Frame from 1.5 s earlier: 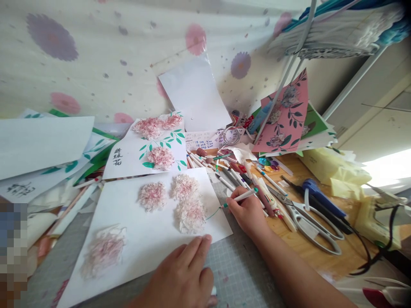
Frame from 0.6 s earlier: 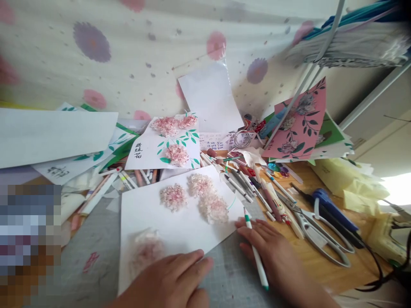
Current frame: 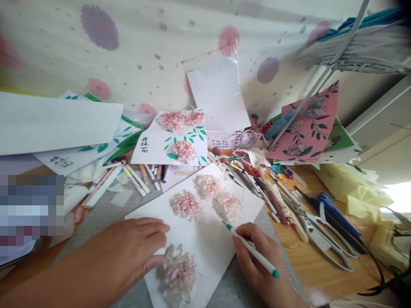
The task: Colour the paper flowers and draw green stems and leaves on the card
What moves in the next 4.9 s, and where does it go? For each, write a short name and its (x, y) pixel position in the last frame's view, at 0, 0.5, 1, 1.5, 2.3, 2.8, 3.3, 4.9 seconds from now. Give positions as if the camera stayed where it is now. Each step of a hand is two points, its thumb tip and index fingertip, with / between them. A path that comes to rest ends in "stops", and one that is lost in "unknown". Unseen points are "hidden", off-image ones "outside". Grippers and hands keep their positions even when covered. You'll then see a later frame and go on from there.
white marker with flat teal-green end: (251, 250) (247, 247) (252, 262) (265, 276) (252, 238) (256, 250) (262, 246) (258, 251)
left hand: (163, 258)/(163, 255) (162, 260)/(161, 261) (161, 257)/(160, 259) (162, 253)/(162, 256) (161, 256)/(160, 259) (161, 257)/(164, 254) (164, 252)/(170, 246) (162, 253)/(164, 251)
right hand: (238, 236)/(236, 239) (236, 235)/(234, 236) (238, 249)/(236, 255) (248, 263)/(248, 276) (239, 228)/(237, 232) (241, 241)/(241, 253) (247, 240)/(249, 252) (242, 245)/(247, 261)

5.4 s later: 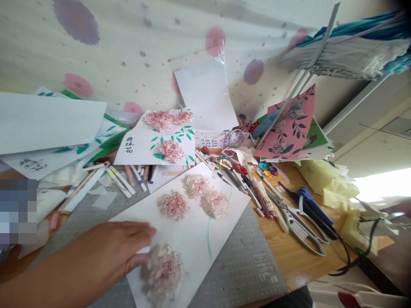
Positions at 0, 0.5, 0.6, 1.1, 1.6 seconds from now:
white marker with flat teal-green end: (261, 234) (282, 220) (252, 234) (243, 242) (243, 240)

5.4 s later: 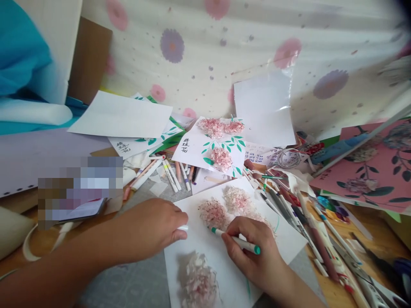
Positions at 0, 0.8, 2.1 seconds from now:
white marker with flat teal-green end: (237, 241) (223, 259) (271, 222)
small white marker cap: (183, 228) (183, 226) (196, 220)
left hand: (183, 233)/(175, 237) (184, 232)/(171, 238) (207, 223)/(191, 236)
right hand: (226, 234)/(231, 247) (214, 247)/(220, 269) (285, 215)/(269, 218)

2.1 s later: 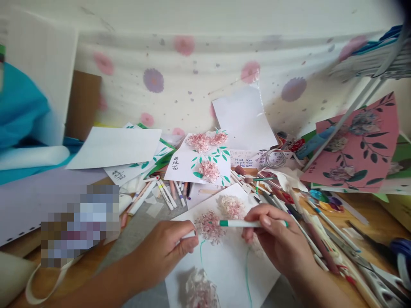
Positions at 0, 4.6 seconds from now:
white marker with flat teal-green end: (250, 223) (205, 222)
left hand: (198, 235)/(187, 251) (194, 236)/(177, 257)
right hand: (260, 215)/(250, 220) (312, 209)/(304, 208)

